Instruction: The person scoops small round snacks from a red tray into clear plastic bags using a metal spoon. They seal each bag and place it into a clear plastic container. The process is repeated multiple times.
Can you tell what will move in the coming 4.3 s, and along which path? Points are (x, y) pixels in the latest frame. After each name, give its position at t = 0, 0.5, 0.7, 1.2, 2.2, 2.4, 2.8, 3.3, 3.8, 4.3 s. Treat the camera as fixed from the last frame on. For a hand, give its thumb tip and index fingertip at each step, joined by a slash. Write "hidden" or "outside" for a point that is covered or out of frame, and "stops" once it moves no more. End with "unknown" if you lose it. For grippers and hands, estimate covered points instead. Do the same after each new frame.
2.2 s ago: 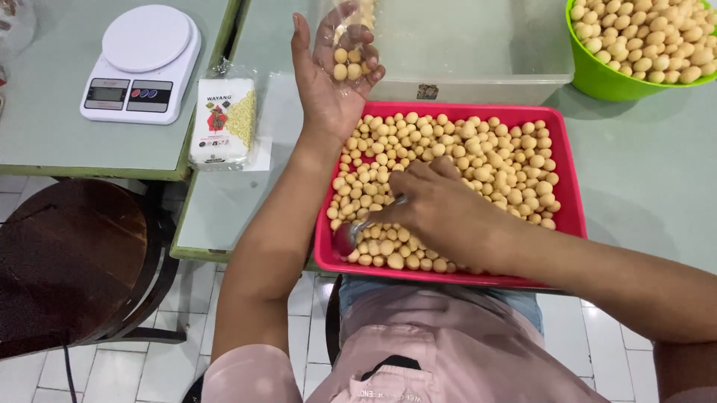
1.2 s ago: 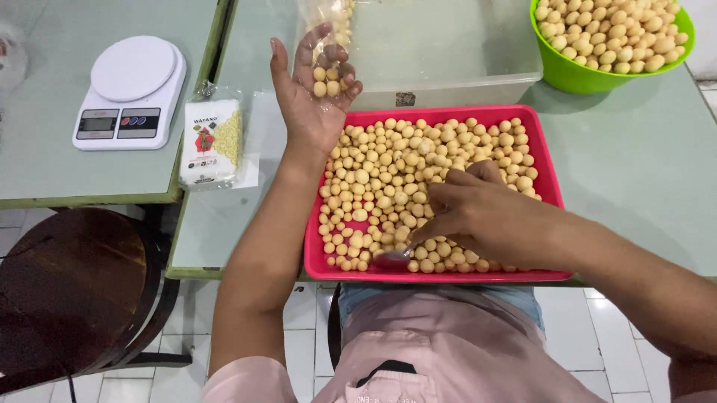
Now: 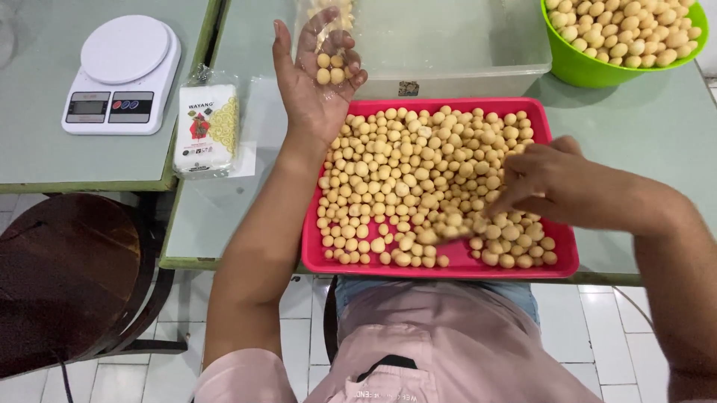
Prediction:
metal spoon: (470, 224) (463, 96) (436, 113) (491, 167) (531, 104) (538, 117) (447, 155) (470, 139) (486, 144) (526, 106)
clear plastic bag of round snacks: (330, 54) (332, 53) (330, 52) (344, 58) (407, 91) (405, 92) (404, 88) (402, 87) (405, 88) (415, 108)
left hand: (279, 22)/(333, 16) (281, 24)/(334, 16) (280, 23)/(335, 14) (332, 43)/(358, 24) (405, 109)/(423, 84) (404, 109)/(422, 84) (403, 107)/(421, 81) (401, 105)/(418, 79) (403, 103)/(420, 79) (419, 124)/(428, 94)
right hand: (512, 210)/(485, 223) (509, 97)/(484, 89) (482, 119)/(468, 120) (552, 175)/(508, 163) (578, 87)/(567, 91) (575, 97)/(564, 105) (451, 157)/(436, 160) (496, 128)/(473, 136) (522, 129)/(501, 133) (573, 96)/(556, 93)

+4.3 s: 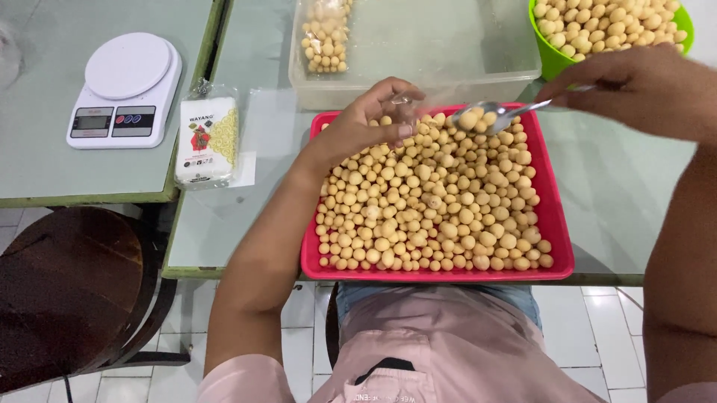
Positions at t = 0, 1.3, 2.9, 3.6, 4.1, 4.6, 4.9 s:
metal spoon: (518, 111) (431, 79) (521, 15) (452, 151) (461, 149) (480, 142) (495, 149)
clear plastic bag of round snacks: (408, 115) (396, 127) (394, 120) (384, 113) stops
left hand: (413, 131)/(420, 101) (392, 119)/(416, 104) (395, 137)/(422, 91) (389, 125)/(413, 86) (384, 116)/(411, 80) stops
right hand: (562, 100)/(546, 97) (476, 52)/(453, 56) (589, 14)/(569, 17) (443, 157)/(431, 161) (481, 136)/(470, 141) (509, 128)/(497, 136) (518, 134)/(505, 145)

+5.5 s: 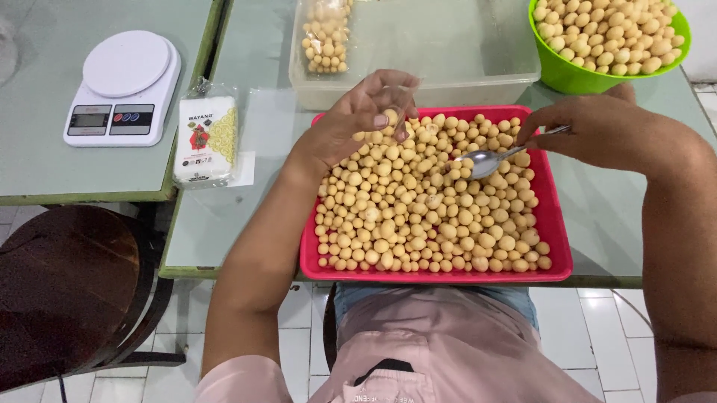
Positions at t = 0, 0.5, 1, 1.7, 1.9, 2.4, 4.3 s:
metal spoon: (506, 154) (531, 105) (489, 50) (484, 147) (450, 160) (456, 142) (529, 33)
clear plastic bag of round snacks: (385, 114) (403, 133) (407, 127) (376, 111) (378, 110) (378, 110) (389, 122)
left hand: (389, 120)/(415, 83) (405, 140)/(427, 106) (410, 141)/(435, 110) (380, 104)/(405, 78) (381, 103)/(406, 77) (378, 103)/(406, 77) (395, 109)/(419, 92)
right hand: (532, 135)/(521, 147) (578, 88)/(559, 85) (537, 7)/(534, 20) (502, 137)/(493, 137) (440, 169)/(430, 173) (474, 137)/(461, 138) (564, 27)/(568, 28)

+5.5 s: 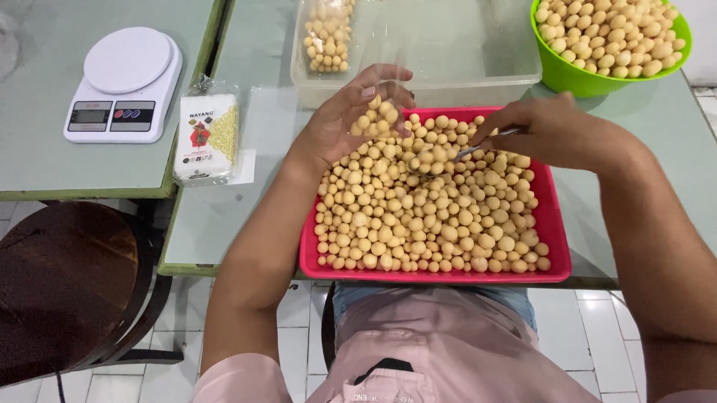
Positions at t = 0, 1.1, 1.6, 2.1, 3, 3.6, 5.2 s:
metal spoon: (464, 152) (488, 136) (507, 89) (527, 42) (432, 167) (468, 156) hidden
clear plastic bag of round snacks: (379, 110) (380, 114) (395, 130) (391, 125) (382, 114) (383, 113) (388, 112)
left hand: (375, 93)/(409, 79) (381, 99)/(411, 84) (400, 122)/(423, 101) (397, 115)/(421, 96) (385, 90)/(411, 87) (386, 92)/(412, 87) (378, 84)/(413, 88)
right hand: (487, 143)/(473, 149) (519, 125)/(509, 126) unknown

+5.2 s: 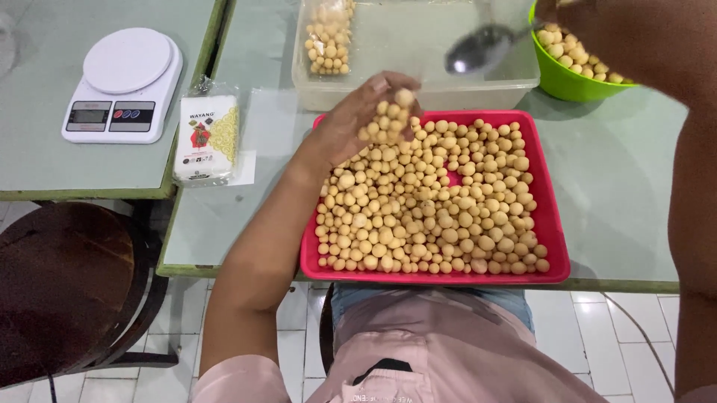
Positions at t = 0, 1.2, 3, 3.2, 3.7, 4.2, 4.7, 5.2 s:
metal spoon: hidden (481, 143) (516, 20) (491, 124) (465, 168) stops
clear plastic bag of round snacks: (390, 112) (361, 89) (386, 111) (379, 100) (395, 110) (411, 122) (422, 136) (429, 118)
left hand: (380, 84)/(414, 89) (354, 63)/(380, 65) (392, 97)/(412, 82) (388, 90)/(398, 76) (391, 80)/(420, 78) (400, 94)/(425, 59) (416, 121)/(433, 67) (424, 147)/(433, 92)

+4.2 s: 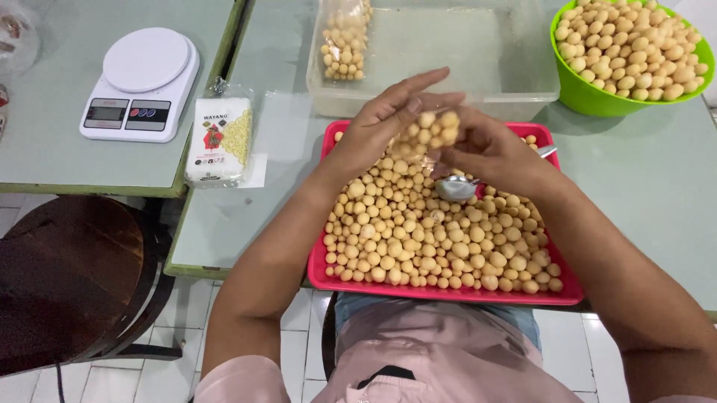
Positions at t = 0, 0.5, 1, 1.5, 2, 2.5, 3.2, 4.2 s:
clear plastic bag of round snacks: (427, 132) (438, 147) (445, 128) (445, 136) (443, 123) (446, 123) (445, 134) (445, 138)
left hand: (418, 105)/(444, 70) (432, 133)/(451, 77) (437, 157)/(450, 102) (435, 161)/(446, 105) (437, 150)/(445, 98) (439, 147)/(446, 98) (437, 159)/(440, 111) (444, 143)/(450, 118)
right hand: (433, 160)/(434, 138) (440, 166)/(430, 141) (459, 149)/(448, 109) (478, 110)/(455, 119) (459, 147)/(457, 119) (457, 146)/(456, 119) (464, 136)/(450, 109) (465, 129)/(450, 113)

